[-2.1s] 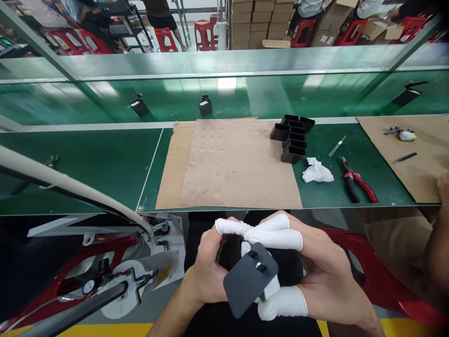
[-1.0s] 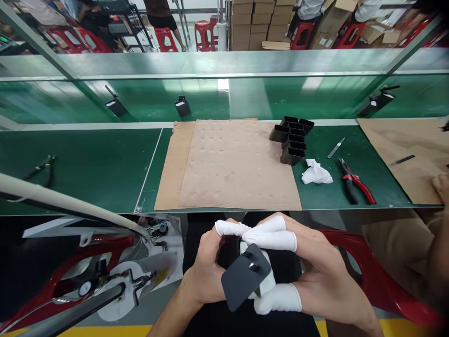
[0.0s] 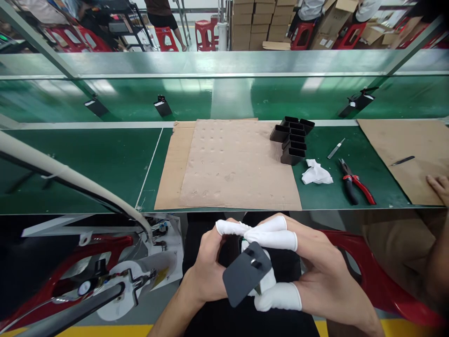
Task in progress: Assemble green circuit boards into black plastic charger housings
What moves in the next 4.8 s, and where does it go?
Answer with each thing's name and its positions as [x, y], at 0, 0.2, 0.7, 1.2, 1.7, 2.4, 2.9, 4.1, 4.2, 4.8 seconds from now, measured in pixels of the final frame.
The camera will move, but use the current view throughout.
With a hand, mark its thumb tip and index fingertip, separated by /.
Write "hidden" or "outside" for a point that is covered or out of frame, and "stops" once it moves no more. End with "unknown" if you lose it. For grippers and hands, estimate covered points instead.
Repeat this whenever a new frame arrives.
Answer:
black plastic charger housing: [229, 252] [229, 251] [249, 262] [230, 254] [229, 254] [229, 254] [228, 252] [235, 247] [236, 235] [234, 213]
green circuit board with plug cover: [252, 272] [250, 271] [286, 268] [254, 277] [251, 276] [248, 277] [242, 269] [235, 221] [236, 210] hidden
left hand: [238, 255]/[247, 235] [250, 265]/[249, 235] [275, 308]/[252, 238] [264, 296]/[246, 234] [257, 279]/[250, 237] [236, 247]/[251, 234] [263, 293]/[246, 233] [220, 233]/[228, 218] [226, 223]/[221, 210] [224, 214]/[225, 203]
right hand: [257, 318]/[248, 238] [257, 319]/[249, 240] [309, 327]/[289, 235] [260, 334]/[253, 242] [256, 327]/[250, 241] [253, 323]/[247, 242] [247, 307]/[239, 235] [250, 248]/[244, 229] [246, 245]/[245, 217] [237, 197]/[236, 188]

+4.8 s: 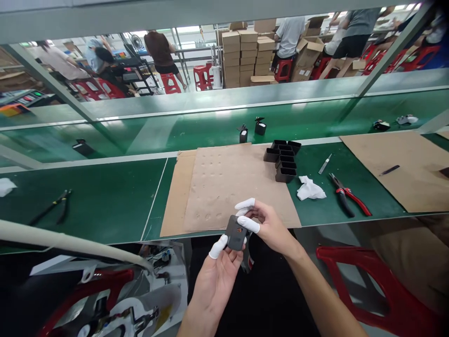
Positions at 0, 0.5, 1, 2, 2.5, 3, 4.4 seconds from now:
black plastic charger housing: [236, 234] [226, 227] [213, 202] [214, 184] [205, 177] [212, 198] hidden
green circuit board with plug cover: hidden hidden [211, 196] [235, 189] [248, 185] [249, 192] [271, 174]
left hand: [227, 236]/[228, 225] [222, 226]/[219, 223] [217, 206]/[206, 199] [221, 181]/[221, 174] [211, 172]/[202, 170] [216, 197]/[200, 188] [276, 152]/[271, 151]
right hand: [237, 219]/[236, 210] [235, 214]/[232, 207] [241, 202]/[237, 199] [245, 198]/[239, 197] [243, 198]/[241, 200] [248, 213]/[245, 185] [274, 173]/[269, 169]

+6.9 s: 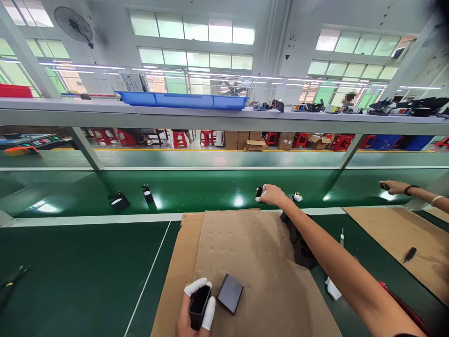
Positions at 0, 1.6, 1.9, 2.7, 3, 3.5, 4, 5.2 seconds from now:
green circuit board with plug cover: hidden hidden hidden [277, 287] [273, 298] [289, 335] outside outside
black plastic charger housing: hidden hidden hidden [201, 309] [216, 318] outside outside outside
green circuit board with plug cover: [260, 193] [251, 225] stops
green circuit board with plug cover: [296, 198] [272, 194] [264, 202] [267, 228] stops
right hand: [260, 197]/[263, 194] [272, 197]/[275, 193] [267, 209]/[268, 204] [280, 275]/[268, 280] [264, 314]/[267, 281] outside/[277, 309] outside/[264, 316] outside/[257, 321]

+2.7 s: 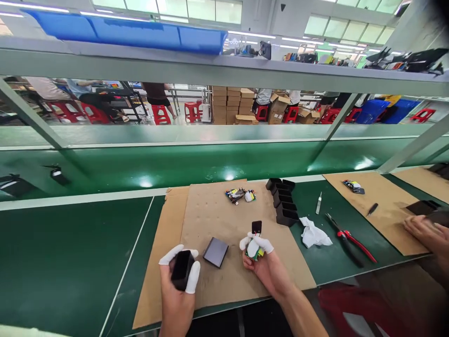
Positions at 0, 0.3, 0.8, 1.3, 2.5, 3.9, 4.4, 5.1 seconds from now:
green circuit board with plug cover: [255, 243] [252, 253] [260, 280] [246, 298] [237, 300] [243, 313] [328, 318] outside
black plastic charger housing: [182, 270] [197, 275] [223, 294] [220, 299] [218, 296] [230, 331] [259, 334] outside
left hand: [196, 260]/[183, 249] [211, 278]/[195, 256] [238, 313]/[213, 267] [240, 312]/[224, 266] [234, 298]/[224, 262] outside/[242, 294] outside/[247, 298] outside/[261, 306]
right hand: [258, 234]/[248, 239] [243, 266]/[248, 240] [266, 317]/[251, 260] [233, 331]/[239, 268] [230, 328]/[232, 272] outside/[244, 282] outside/[298, 286] outside/[290, 310]

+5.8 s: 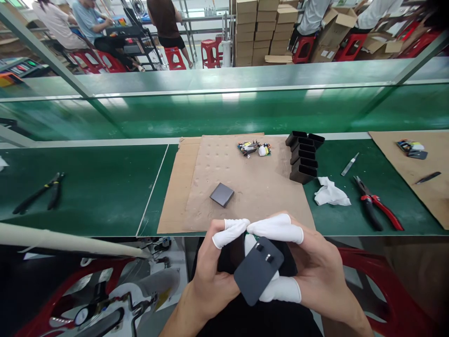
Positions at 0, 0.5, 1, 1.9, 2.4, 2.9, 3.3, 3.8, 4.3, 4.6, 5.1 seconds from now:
green circuit board with plug cover: [258, 268] [257, 268] [255, 264] [249, 256] [247, 256] [245, 253] [237, 249] [226, 226] [232, 226] [236, 226] [243, 226]
black plastic charger housing: [235, 256] [234, 255] [233, 254] [230, 252] [228, 253] [227, 255] [227, 261] [228, 253] [232, 230] [231, 229] [229, 222]
left hand: [257, 267]/[244, 227] [257, 267]/[247, 227] [260, 273]/[245, 229] [250, 260]/[244, 230] [245, 257]/[242, 237] [256, 264]/[242, 235] [261, 273]/[244, 240] [211, 240]/[227, 225] [228, 238]/[227, 221] [225, 235]/[223, 220] [219, 227]/[226, 219]
right hand: [255, 297]/[258, 229] [254, 295]/[254, 231] [253, 291]/[251, 228] [249, 281]/[246, 228] [246, 279]/[243, 228] [246, 279]/[245, 231] [238, 278]/[236, 231] [243, 269]/[239, 232] [240, 220]/[242, 204] [234, 210]/[235, 200] [238, 200]/[237, 196]

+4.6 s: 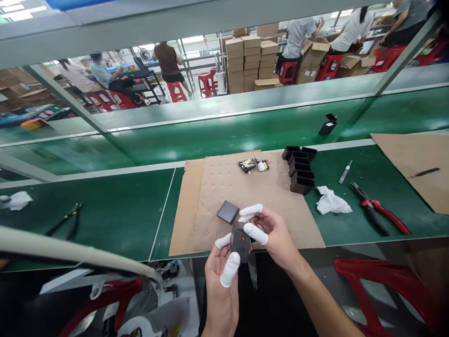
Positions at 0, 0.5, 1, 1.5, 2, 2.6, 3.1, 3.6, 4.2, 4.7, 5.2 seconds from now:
green circuit board with plug cover: [244, 240] [246, 238] hidden hidden hidden [223, 172] [204, 178] [197, 178] stops
black plastic charger housing: [240, 243] [237, 237] [229, 239] [210, 228] [236, 197] [256, 187] [249, 177] [199, 166] [216, 177] [209, 169] [214, 172]
green circuit board with plug cover: [248, 165] [248, 165] [248, 165] [248, 165] [248, 165] [248, 165] [248, 165] [244, 166] [238, 179] [234, 170] [248, 166]
left hand: [235, 249]/[232, 236] [230, 242]/[235, 235] [227, 249]/[220, 235] [219, 235]/[202, 223] [227, 190]/[233, 189] [222, 169]/[221, 166] [210, 170]/[203, 166] [212, 162]/[205, 161] [222, 182]/[220, 174] [223, 172]/[220, 168] [232, 175]/[224, 168]
right hand: [241, 225]/[241, 216] [244, 216]/[243, 212] [250, 210]/[244, 210] [234, 236]/[234, 215] [235, 208]/[233, 185] [257, 197]/[267, 177] [250, 184]/[253, 173] [234, 174]/[242, 171] [230, 165]/[234, 174] [224, 177]/[232, 176] [234, 171]/[237, 156]

